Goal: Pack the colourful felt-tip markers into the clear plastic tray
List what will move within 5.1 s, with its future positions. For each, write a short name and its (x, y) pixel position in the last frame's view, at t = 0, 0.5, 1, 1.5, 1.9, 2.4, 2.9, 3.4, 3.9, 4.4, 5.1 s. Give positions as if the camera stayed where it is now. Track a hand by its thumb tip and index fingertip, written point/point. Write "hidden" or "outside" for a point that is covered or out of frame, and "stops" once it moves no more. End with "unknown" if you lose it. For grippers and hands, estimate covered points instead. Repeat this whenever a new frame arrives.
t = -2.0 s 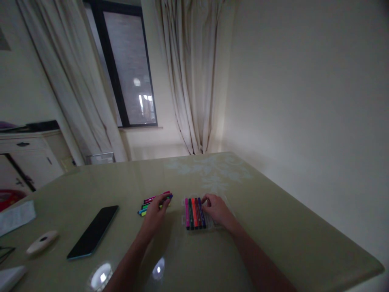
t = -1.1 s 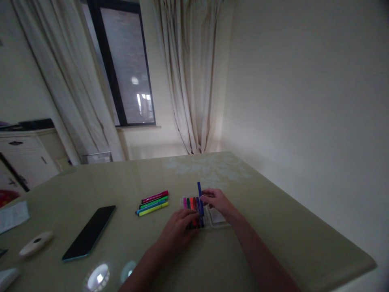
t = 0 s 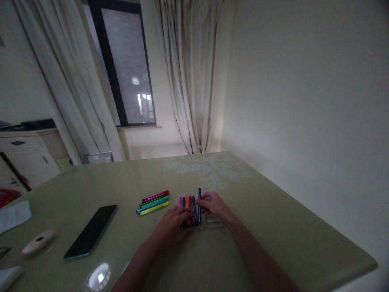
clear plastic marker tray: (201, 213) (200, 212) (200, 211) (200, 211) (200, 211) (200, 211) (196, 211) (193, 211) stops
dark blue marker: (200, 205) (199, 209) (199, 211) (188, 207) stops
neon yellow marker: (154, 208) (154, 208) (154, 208) (163, 203) (177, 213) (183, 217) (191, 208) (205, 194) (196, 210) (195, 210) (193, 208)
light blue marker: (151, 207) (151, 207) (151, 207) (151, 207) (151, 207) (151, 207) (151, 207) (151, 207) (151, 207) (151, 207) (168, 208)
left hand: (190, 230)/(195, 217) (191, 229)/(200, 214) (172, 207)/(178, 203) (168, 199)/(170, 197) (175, 196)/(175, 195) (183, 200)/(181, 202) unknown
right hand: (193, 199)/(200, 202) (197, 206)/(200, 205) (198, 204)/(200, 206) (194, 197)/(196, 204) (184, 203)/(186, 211) (183, 209)/(183, 214) (190, 202)/(186, 203) (202, 187)/(198, 191) (194, 200)/(196, 205) (196, 203)/(196, 205) (188, 201)/(188, 205)

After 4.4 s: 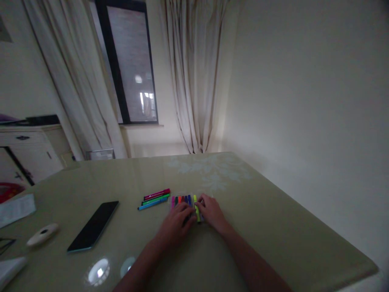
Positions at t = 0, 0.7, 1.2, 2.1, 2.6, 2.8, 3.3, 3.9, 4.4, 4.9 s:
light blue marker: (153, 204) (171, 204) (189, 208) (206, 200) (199, 206) stops
bright green marker: (156, 200) (156, 200) (156, 200) (156, 200) (156, 200) (156, 200) (160, 203) (187, 207) (188, 211) (199, 198)
left hand: (192, 216)/(195, 211) (173, 194)/(173, 191) (182, 196)/(182, 198) (195, 223)/(198, 213) (194, 223)/(204, 214) (196, 224)/(203, 216) (159, 204)/(161, 199) (181, 196)/(181, 196) (185, 199)/(183, 200) (192, 212)/(193, 205)
right hand: (197, 202)/(196, 204) (189, 200)/(189, 204) (187, 202)/(184, 208) (200, 194)/(201, 195) (198, 203)/(201, 203) (198, 203)/(201, 204) (198, 199)/(199, 202) (187, 201)/(187, 207) (185, 206)/(183, 208) (196, 196)/(196, 199)

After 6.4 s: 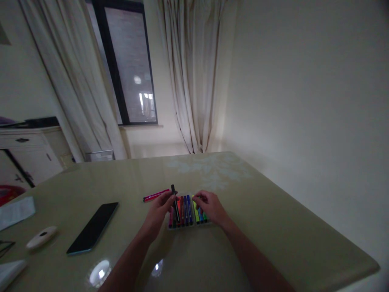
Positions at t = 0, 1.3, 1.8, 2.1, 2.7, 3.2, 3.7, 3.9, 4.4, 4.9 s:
black marker: (175, 202) (190, 208) (208, 205) (206, 207) stops
red marker: (155, 196) (155, 196) (155, 196) (155, 196) (158, 196) (191, 197) (193, 195) (193, 197) (212, 195) (209, 208)
left hand: (176, 195)/(177, 193) (191, 204)/(187, 207) (200, 232)/(210, 217) (202, 235)/(209, 219) (156, 203)/(157, 197) (186, 201)/(188, 201) (190, 205)/(194, 203) (190, 204)/(195, 204) (199, 229)/(205, 214) (204, 233)/(207, 216)
right hand: (193, 198)/(193, 202) (188, 202)/(186, 203) (205, 199)/(207, 204) (205, 203)/(206, 204) (205, 197)/(205, 202) (189, 200)/(187, 202) (193, 194)/(191, 196) (193, 195)/(191, 196) (209, 190)/(208, 193) (211, 202)/(210, 203)

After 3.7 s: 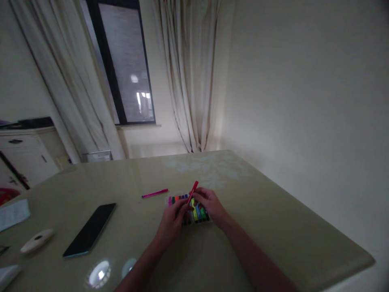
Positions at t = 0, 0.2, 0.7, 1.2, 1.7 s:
red marker: (191, 195) (191, 196) (210, 194) (208, 207) (209, 207)
left hand: (189, 204)/(192, 202) (189, 204)/(194, 203) (198, 228)/(204, 212) (202, 232)/(206, 215) (146, 203)/(148, 196)
right hand: (192, 193)/(189, 195) (192, 194)/(189, 195) (208, 189)/(207, 192) (210, 201)/(209, 202) (205, 197)/(204, 198)

